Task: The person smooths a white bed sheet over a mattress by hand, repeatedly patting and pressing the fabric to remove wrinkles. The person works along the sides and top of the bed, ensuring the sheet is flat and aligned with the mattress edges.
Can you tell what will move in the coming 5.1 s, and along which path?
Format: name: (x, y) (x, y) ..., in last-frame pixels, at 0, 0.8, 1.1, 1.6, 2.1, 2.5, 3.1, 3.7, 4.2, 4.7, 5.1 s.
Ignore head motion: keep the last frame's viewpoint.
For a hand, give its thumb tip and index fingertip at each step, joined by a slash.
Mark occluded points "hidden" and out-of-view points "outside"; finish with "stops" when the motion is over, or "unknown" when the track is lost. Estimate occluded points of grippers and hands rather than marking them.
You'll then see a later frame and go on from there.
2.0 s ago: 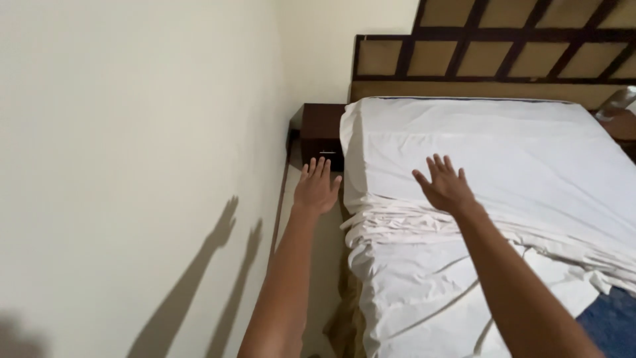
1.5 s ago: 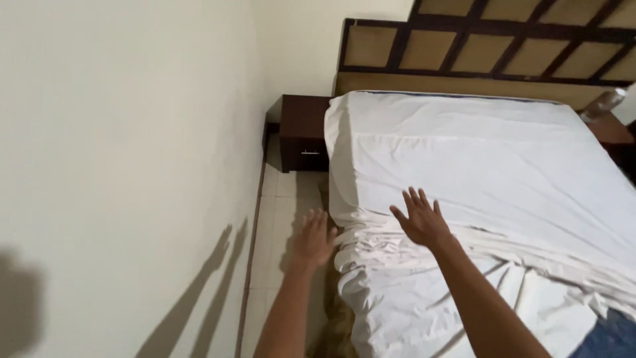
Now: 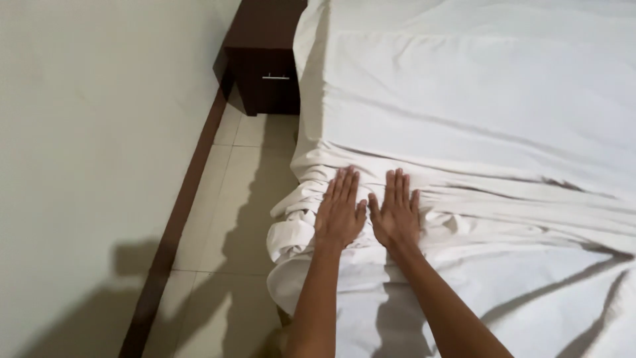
white bed sheet: (472, 149) (484, 144) (492, 139) (500, 136) (513, 138) (520, 139) (540, 151) (544, 149) (565, 175) (574, 184) (576, 181)
left hand: (364, 198)/(354, 169) (364, 208)/(354, 179) (365, 210)/(354, 181) (365, 213)/(355, 184) unknown
right hand: (369, 193)/(392, 168) (370, 203)/(390, 178) (370, 206)/(391, 180) (372, 207)/(393, 181) (374, 214)/(397, 186) (377, 216)/(399, 187) (400, 209)/(421, 181) (451, 210)/(474, 184) (450, 242)/(476, 216) (445, 255)/(471, 230) (445, 258)/(471, 233)

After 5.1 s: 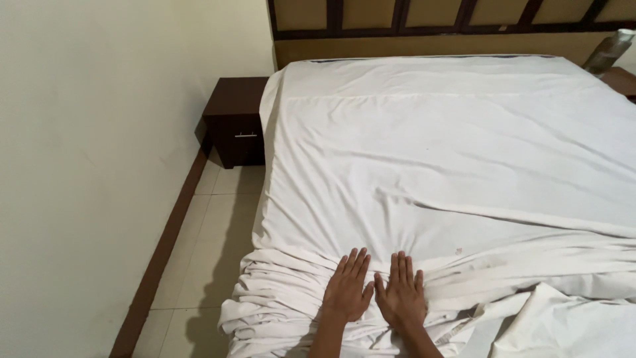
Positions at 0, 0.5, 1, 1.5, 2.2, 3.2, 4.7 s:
white bed sheet: (447, 199) (451, 190) (424, 193) (424, 193) (424, 193) (424, 193) (334, 232)
left hand: (373, 283)/(367, 255) (375, 283)/(368, 255) (320, 235)/(309, 212) (186, 182)/(176, 161) (131, 225)/(128, 188) (208, 307)/(202, 276) (255, 258)/(251, 236)
right hand: (376, 275)/(397, 254) (378, 276)/(399, 254) (369, 235)/(393, 213) (264, 171)/(291, 144) (225, 213)/(276, 172) (272, 293)/(304, 262) (264, 255)/(284, 238)

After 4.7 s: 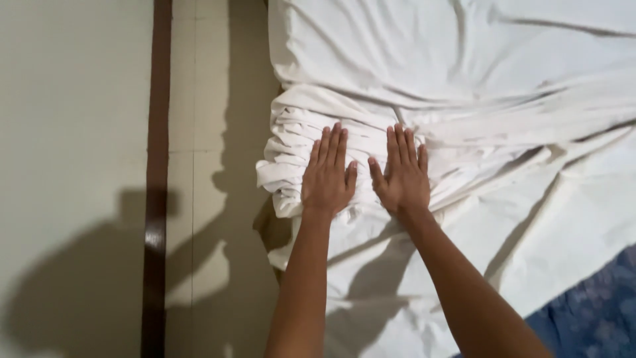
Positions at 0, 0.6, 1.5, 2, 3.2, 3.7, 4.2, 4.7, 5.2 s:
white bed sheet: (457, 109) (464, 101) (465, 80) (467, 74) (461, 54) (491, 67) (510, 64) (499, 72) (473, 112)
left hand: (355, 162)/(343, 128) (360, 162)/(348, 129) (364, 165)/(350, 131) (365, 167)/(352, 134) (352, 166)/(339, 132) (330, 161)/(317, 133) (478, 178)/(479, 146) (516, 158)/(514, 126) (496, 115)/(494, 92)
right hand: (371, 159)/(393, 127) (375, 160)/(400, 128) (382, 160)/(406, 126) (383, 161)/(404, 129) (371, 161)/(391, 128) (350, 158)/(372, 130) (491, 164)/(513, 134) (550, 149)/(561, 120) (533, 100)/(529, 82)

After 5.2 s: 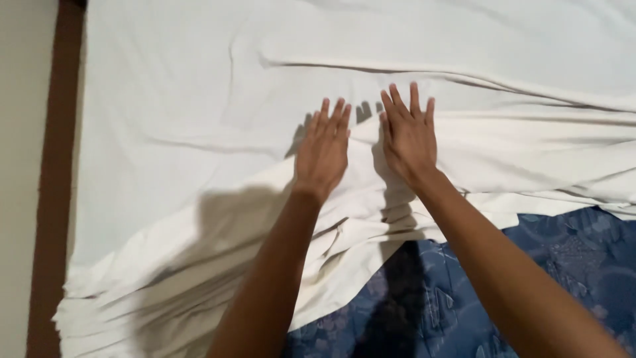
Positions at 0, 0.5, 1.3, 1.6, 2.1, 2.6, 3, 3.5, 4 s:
white bed sheet: (323, 129) (307, 126) (320, 123) (325, 109) (318, 97) (316, 97) (386, 96) (437, 102) (437, 102)
left hand: (348, 132)/(347, 104) (344, 128)/(334, 98) (364, 136)/(353, 104) (365, 136)/(356, 102) (360, 133)/(349, 101) (350, 142)/(341, 108) (357, 143)/(345, 109) (504, 198)/(495, 161) (514, 171)/(521, 138)
right hand: (382, 115)/(384, 91) (368, 113)/(380, 81) (382, 126)/(402, 93) (383, 124)/(403, 92) (376, 121)/(395, 89) (366, 129)/(385, 95) (382, 135)/(404, 103) (542, 189)/(562, 155) (580, 148)/(568, 119)

